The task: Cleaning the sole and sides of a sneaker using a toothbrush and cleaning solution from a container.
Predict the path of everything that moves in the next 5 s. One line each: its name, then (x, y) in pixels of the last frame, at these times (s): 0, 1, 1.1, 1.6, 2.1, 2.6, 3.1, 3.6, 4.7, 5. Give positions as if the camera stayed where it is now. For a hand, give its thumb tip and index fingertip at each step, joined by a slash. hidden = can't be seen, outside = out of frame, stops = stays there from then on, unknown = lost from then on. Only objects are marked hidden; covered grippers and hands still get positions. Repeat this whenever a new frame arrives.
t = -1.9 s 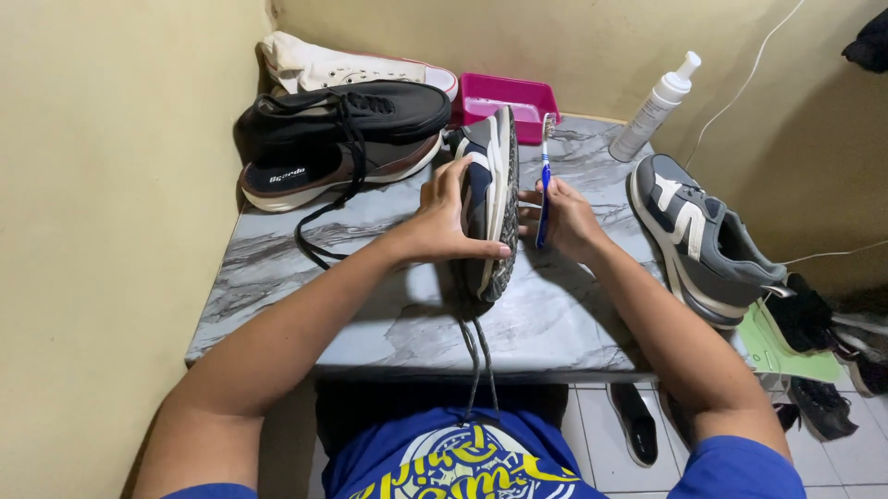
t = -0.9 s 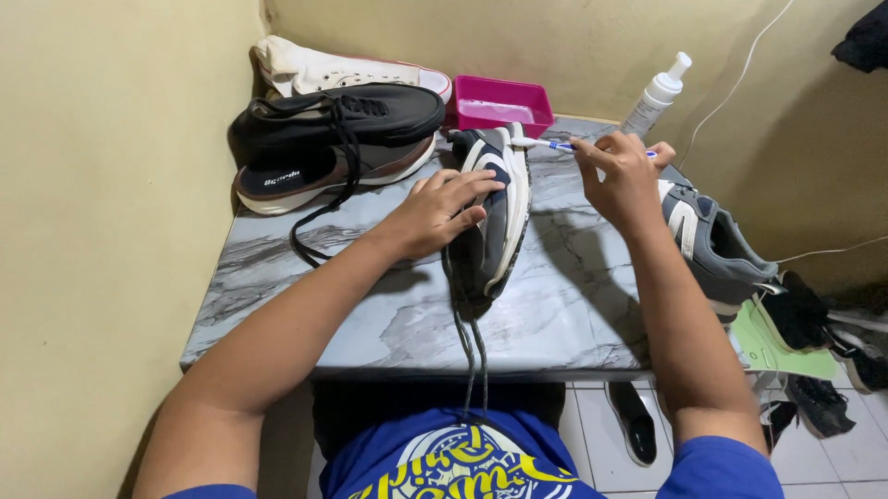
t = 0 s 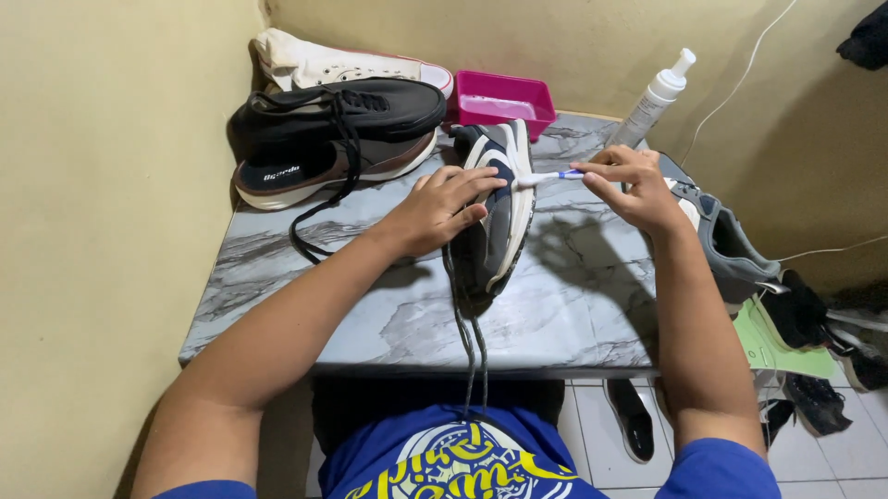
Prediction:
blue and white toothbrush: (580, 175) (564, 209) (544, 232) (561, 215) (573, 205) (584, 180) (587, 171) (575, 194) (611, 138) (578, 140)
left hand: (486, 207)/(500, 184) (484, 210)/(502, 184) (479, 205)/(491, 185) (468, 205)/(432, 204) (485, 217)/(499, 186) stops
right hand: (584, 177)/(574, 168) (550, 217)/(560, 207) (533, 240)/(542, 234) (545, 223)/(556, 215) (563, 211)/(571, 203) (577, 180)/(587, 175) (582, 169)/(591, 168) (565, 193)/(574, 186) (623, 141)/(613, 159) (589, 161)/(583, 149)

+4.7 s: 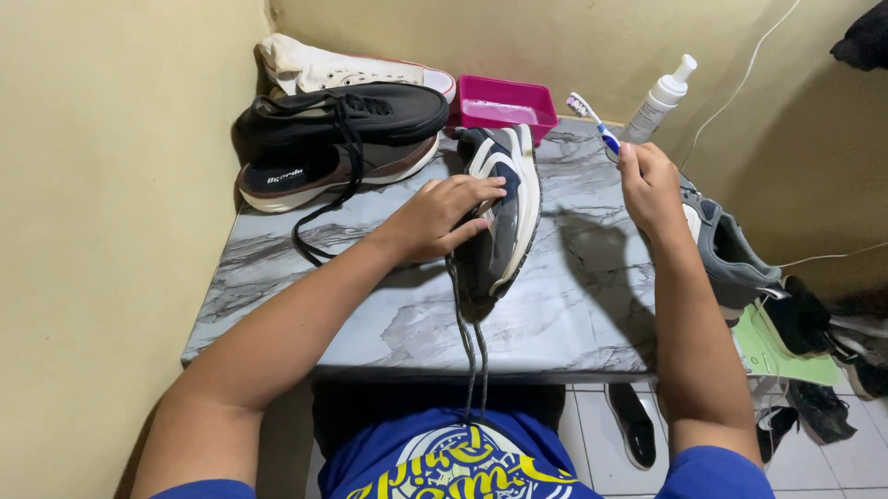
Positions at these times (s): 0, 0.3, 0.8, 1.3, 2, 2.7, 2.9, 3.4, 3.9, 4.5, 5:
blue and white toothbrush: (612, 143) (579, 145) (556, 109) (544, 112) (554, 111) (559, 118) (572, 119) (576, 146) (581, 149) (584, 182) (581, 176)
right hand: (624, 146)/(615, 164) (590, 166)/(584, 154) (571, 116)/(565, 117) (551, 116)/(559, 115) (564, 119)/(564, 125) (574, 136)/(572, 128) (581, 133)/(578, 128) (579, 145)/(579, 147) (578, 149)/(575, 146) (582, 183)/(572, 179) (579, 154)/(579, 187)

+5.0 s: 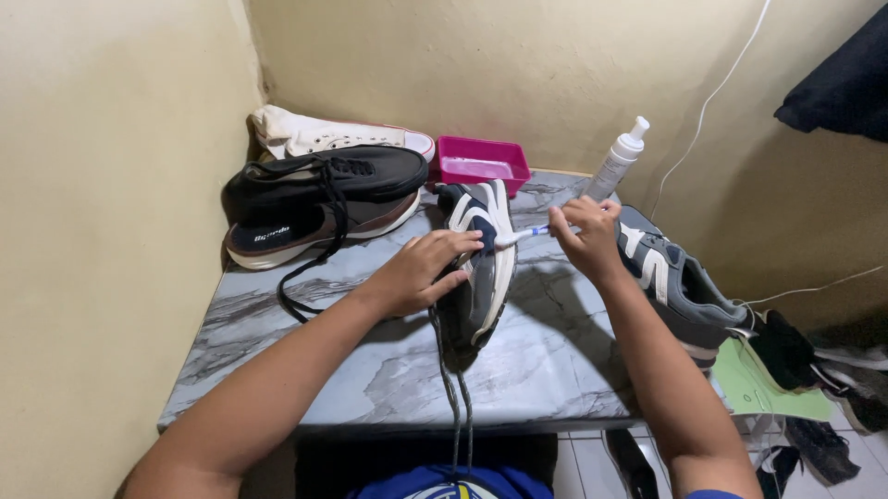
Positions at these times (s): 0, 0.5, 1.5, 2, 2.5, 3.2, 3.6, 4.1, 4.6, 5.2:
blue and white toothbrush: (552, 227) (550, 228) (551, 241) (547, 248) (541, 256) (529, 277) (523, 285) (524, 273) (517, 278) (528, 257)
right hand: (549, 207)/(551, 237) (554, 208)/(559, 235) (555, 221)/(559, 245) (552, 227)/(562, 250) (546, 233)/(560, 254) (527, 256)/(549, 272) (523, 261)/(543, 278) (525, 250)/(542, 268) (515, 253)/(535, 272) (533, 235)/(551, 255)

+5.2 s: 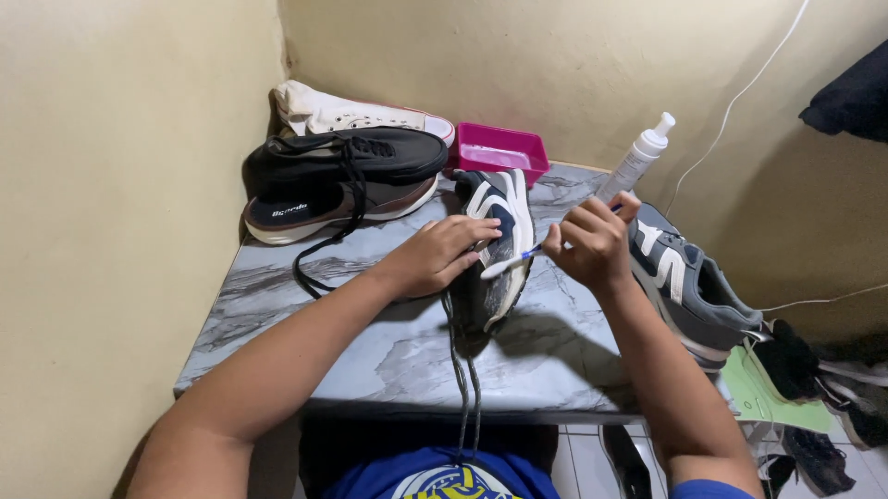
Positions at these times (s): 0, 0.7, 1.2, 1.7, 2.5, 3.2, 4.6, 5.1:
blue and white toothbrush: (547, 247) (550, 243) (564, 239) (577, 223) (569, 230) (567, 201) (557, 244) (558, 243)
left hand: (478, 257)/(498, 235) (467, 251)/(486, 233) (466, 251)/(485, 232) (467, 250)/(485, 231) (457, 222)/(461, 203) (422, 199)/(427, 196) (462, 265)/(480, 237) (469, 260)/(481, 244)
right hand: (554, 225)/(570, 246) (556, 221)/(571, 245) (568, 215)/(578, 242) (589, 203)/(590, 228) (565, 208)/(572, 242) (558, 203)/(574, 226) (540, 242)/(560, 242) (543, 243)/(561, 242)

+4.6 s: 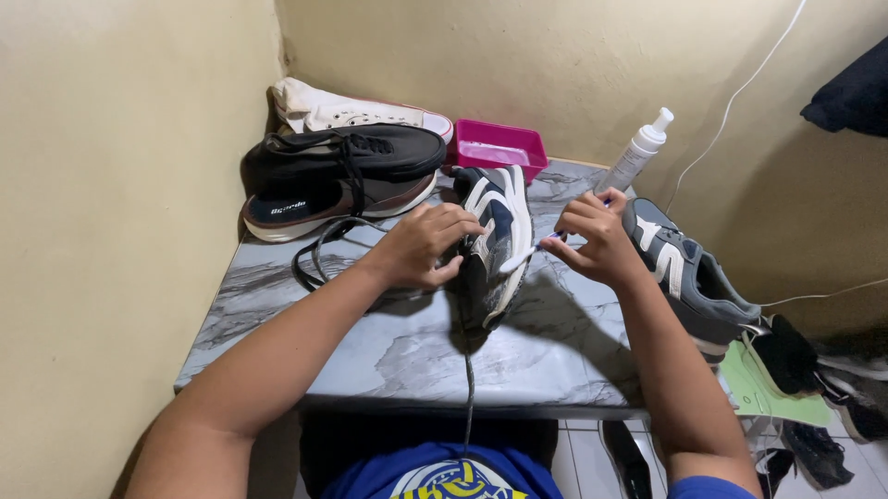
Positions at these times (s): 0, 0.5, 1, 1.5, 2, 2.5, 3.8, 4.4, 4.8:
blue and white toothbrush: (555, 240) (556, 238) (540, 262) (539, 267) (564, 208) (558, 187) (577, 186) (534, 199) (547, 194)
left hand: (461, 261)/(478, 233) (468, 256)/(479, 240) (463, 260)/(478, 241) (464, 254)/(479, 238) (453, 244)/(465, 215) stops
right hand: (538, 238)/(558, 238) (541, 238)/(560, 238) (524, 271)/(551, 258) (513, 279)/(550, 264) (549, 202)/(570, 216) (572, 205)/(569, 178) (590, 187)/(596, 183) (523, 219)/(525, 207) (537, 214)/(542, 208)

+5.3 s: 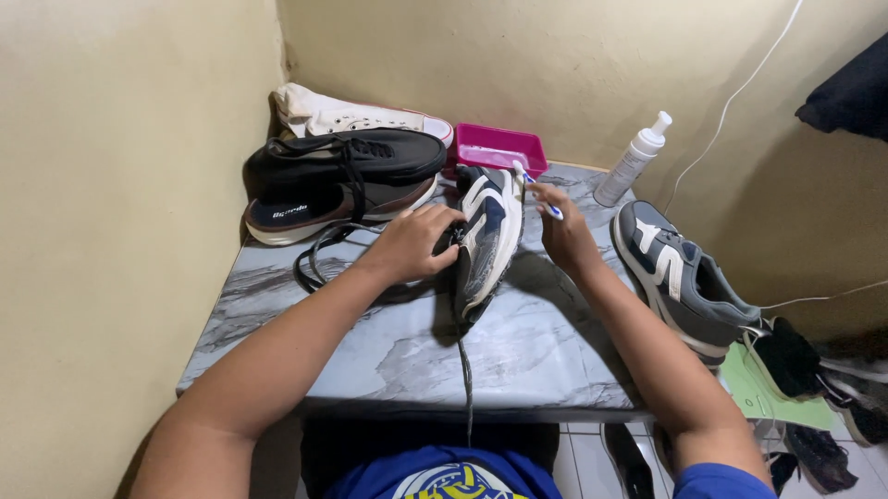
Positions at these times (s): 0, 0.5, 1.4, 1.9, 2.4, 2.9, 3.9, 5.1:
grey, navy and white sneaker: (488, 244) (489, 245) (489, 244) (490, 244) (490, 243) (489, 243) (490, 246) (514, 245)
blue and white toothbrush: (538, 191) (549, 192) (585, 198) (577, 197) (562, 199) (562, 197) (568, 193) (574, 194)
left hand: (457, 249)/(463, 218) (458, 249)/(464, 219) (460, 248)/(465, 219) (460, 248)/(465, 219) (458, 250)/(463, 216) (458, 247)/(463, 214) (442, 231)/(456, 208) (444, 229)/(467, 218)
right hand: (537, 206)/(536, 198) (554, 209)/(550, 201) (626, 192)/(604, 193) (624, 187)/(602, 190) (603, 186)/(586, 191) (601, 188)/(585, 191) (610, 189)/(591, 192) (622, 187)/(604, 190)

